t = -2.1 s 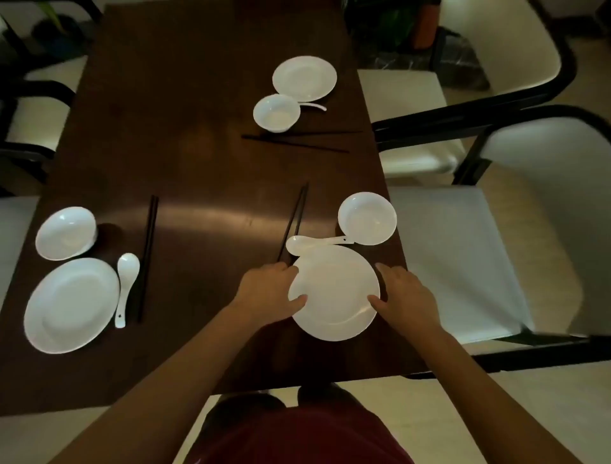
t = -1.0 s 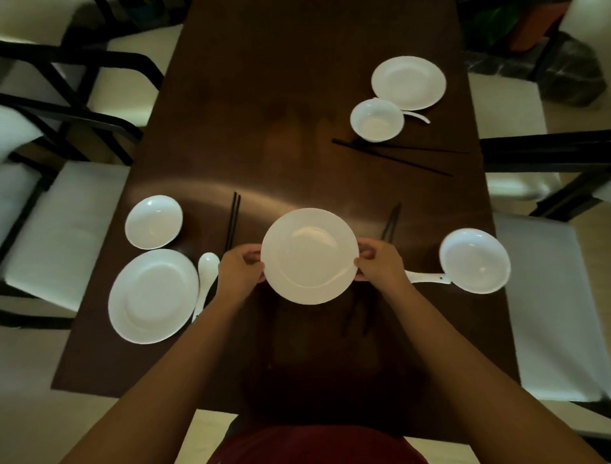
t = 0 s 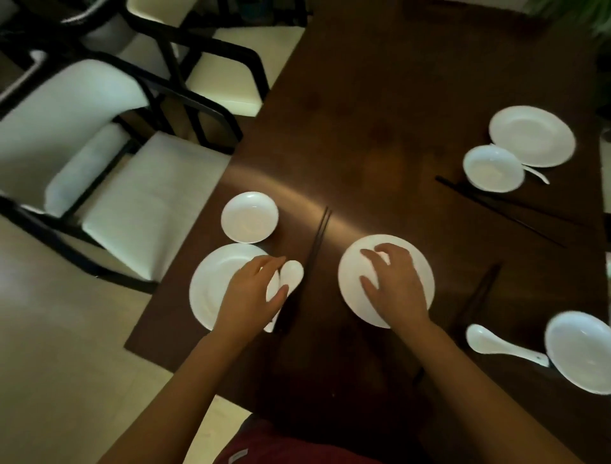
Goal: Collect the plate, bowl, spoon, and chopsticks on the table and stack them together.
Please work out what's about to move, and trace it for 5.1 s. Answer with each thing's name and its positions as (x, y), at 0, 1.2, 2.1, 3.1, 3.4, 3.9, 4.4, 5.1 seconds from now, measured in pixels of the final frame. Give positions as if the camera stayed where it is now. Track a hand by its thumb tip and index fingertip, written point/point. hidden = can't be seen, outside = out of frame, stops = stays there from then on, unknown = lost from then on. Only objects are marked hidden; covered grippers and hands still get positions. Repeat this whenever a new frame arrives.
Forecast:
white plate: (232, 286) (225, 289) (388, 273) (388, 281) (394, 275) stops
white plate: (532, 136) (532, 136) (532, 136) (532, 136) (532, 136) (532, 136) (532, 136) (547, 125)
left hand: (282, 288)/(277, 259) (197, 305)/(183, 282) (343, 260)/(353, 246) (348, 263)/(349, 248) (366, 247)/(366, 224) (545, 121)/(544, 99) (539, 99)/(538, 81) (499, 113)/(506, 108)
right hand: (357, 280)/(357, 254) (260, 269)/(259, 256) (436, 285)/(434, 270) (428, 290)/(433, 280) (445, 281)/(451, 267) (571, 154)/(592, 129) (593, 118)/(602, 102) (588, 137)/(590, 126)

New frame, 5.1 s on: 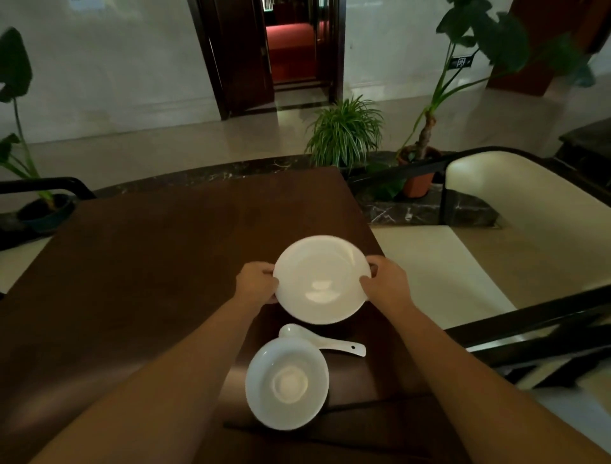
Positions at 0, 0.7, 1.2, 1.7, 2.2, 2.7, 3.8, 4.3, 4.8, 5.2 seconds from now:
white plate: (322, 279) outside outside outside outside outside stops
left hand: (273, 280)/(279, 270) outside outside outside outside unknown
right hand: (365, 277)/(361, 262) outside outside outside outside unknown

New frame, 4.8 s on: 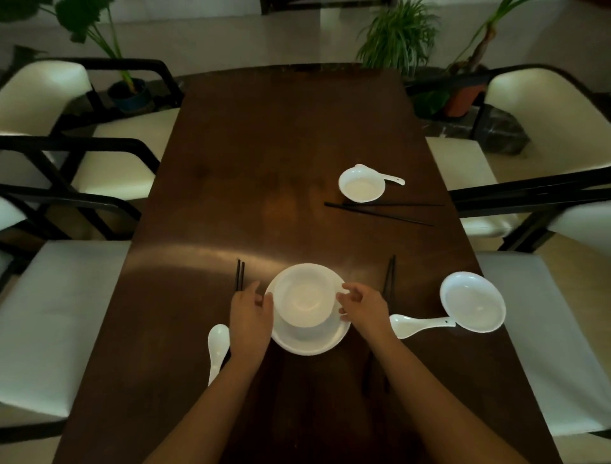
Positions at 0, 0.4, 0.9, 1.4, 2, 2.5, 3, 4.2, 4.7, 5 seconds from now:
small white bowl: (473, 301) (473, 301) (467, 302) (429, 271) (304, 290) (306, 299) (311, 301) stops
small white bowl: (362, 185) (362, 185) (362, 185) (362, 185) (362, 185) (362, 185) (362, 185) (362, 185) (345, 172) (317, 235)
left hand: (268, 294)/(261, 283) (405, 303)/(401, 270) (451, 315)/(454, 289) (413, 292)/(414, 266) (288, 320)/(285, 297) (290, 330)/(284, 298) (299, 332)/(293, 293) (342, 187)/(340, 180) (317, 182)/(313, 167) (286, 244)/(283, 223)
right hand: (339, 292)/(342, 285) (475, 306)/(478, 290) (494, 313)/(486, 297) (458, 277)/(448, 260) (325, 283)/(318, 262) (327, 288)/(322, 266) (334, 290)/(330, 269) (382, 187)/(380, 177) (367, 174)/(365, 160) (342, 237)/(339, 216)

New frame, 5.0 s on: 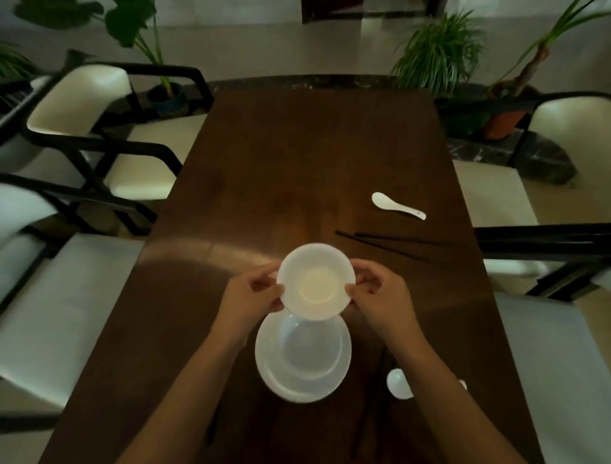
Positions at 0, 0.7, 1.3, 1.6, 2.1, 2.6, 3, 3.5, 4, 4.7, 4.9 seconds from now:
small white bowl: (316, 281) (310, 345) (307, 341) stops
white soup spoon: (204, 387) (204, 387) (203, 389) (202, 390) (201, 383) (311, 352) (329, 357) (349, 336) (371, 254) (354, 242) (363, 249)
white soup spoon: (412, 384) (412, 384) (412, 384) (417, 385) (415, 397) (336, 358) (334, 360) (352, 336) (374, 250) (356, 239) (366, 247)
white soup spoon: (395, 206) (395, 206) (395, 206) (395, 206) (395, 206) (395, 206) (395, 206) (395, 206) (396, 204) (382, 203) (374, 237)
left hand: (283, 285)/(284, 260) (278, 350)/(277, 325) (232, 359)/(236, 343) (200, 395)/(195, 399) (202, 396)/(199, 398) (300, 375)/(305, 368) (317, 377)/(326, 371) (340, 354)/(348, 348) (369, 268)/(372, 259) (356, 254)/(355, 247) (368, 258)/(367, 249)
right hand: (345, 284)/(344, 260) (337, 344)/(337, 321) (386, 362)/(385, 344) (424, 395)/(421, 374) (420, 404)/(422, 399) (335, 356)/(338, 356) (331, 352)/(342, 357) (367, 305)/(362, 295) (420, 204)/(421, 197) (385, 220)/(384, 220) (377, 252)/(378, 252)

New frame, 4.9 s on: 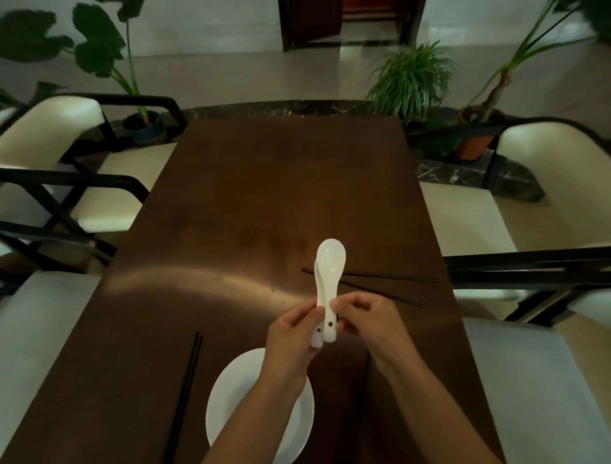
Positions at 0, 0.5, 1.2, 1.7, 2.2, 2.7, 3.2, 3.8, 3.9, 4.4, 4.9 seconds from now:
white soup spoon: (319, 298) (302, 347) (238, 402) (243, 404) (239, 411) (251, 404) (251, 404) (251, 404) (251, 404) hidden hidden
white soup spoon: (320, 297) (301, 350) (235, 406) (241, 405) (238, 411) (251, 403) (251, 403) (251, 403) (251, 403) hidden hidden
white soup spoon: (330, 284) (307, 357) (227, 420) (231, 421) (221, 432) (219, 438) stops
pair of black chopsticks: (184, 397) (184, 397) (184, 397) (184, 397) (184, 397) (188, 411) (189, 407) (181, 415) (174, 410) (271, 388) (302, 393)
pair of black chopsticks: (362, 411) (362, 411) (362, 411) (362, 411) (362, 411) (364, 409) (361, 412) (368, 426) (370, 421) (293, 373) (318, 372)
left hand: (322, 311)/(321, 299) (286, 372)/(299, 360) (201, 417)/(208, 409) (205, 410)/(206, 399) (208, 412)/(208, 401) (166, 422)/(158, 413) (163, 461)/(156, 456) outside (145, 463)/outside outside outside
right hand: (331, 303)/(331, 305) (299, 358)/(309, 374) (280, 392)/(273, 383) (281, 396)/(275, 384) (276, 405)/(276, 396) (346, 416)/(359, 411) (339, 452)/(352, 449) outside outside outside (273, 456)/(289, 458)

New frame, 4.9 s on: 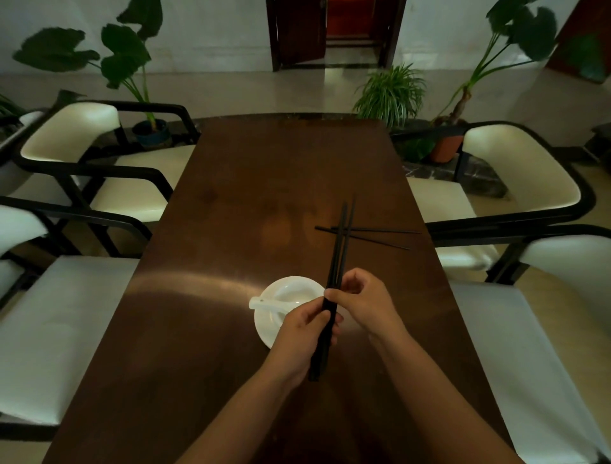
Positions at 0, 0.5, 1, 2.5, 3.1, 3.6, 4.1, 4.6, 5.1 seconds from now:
pair of black chopsticks: (328, 291) (348, 271) (320, 247) (324, 257) (321, 247) (352, 196) (341, 186) (343, 246) (329, 351)
pair of black chopsticks: (336, 287) (353, 268) (325, 242) (328, 256) (325, 246) (352, 196) (341, 186) (344, 247) (330, 351)
pair of black chopsticks: (370, 234) (370, 234) (370, 231) (351, 232) (328, 252) (355, 199) (346, 187) (346, 248) (331, 352)
left hand: (328, 310)/(343, 303) (344, 291)/(357, 290) (323, 260)/(333, 257) (328, 260)/(340, 262) (320, 262)/(338, 260) (283, 257)/(325, 263) (296, 241)/(322, 230) (299, 295)/(320, 307) (276, 373)/(290, 380)
right hand: (324, 290)/(336, 284) (346, 252)/(339, 255) (368, 241)/(370, 219) (353, 219)/(341, 230) (338, 212)/(332, 228) (354, 159)/(345, 169) (317, 147)/(308, 169) (356, 190)/(352, 198) (354, 309)/(351, 317)

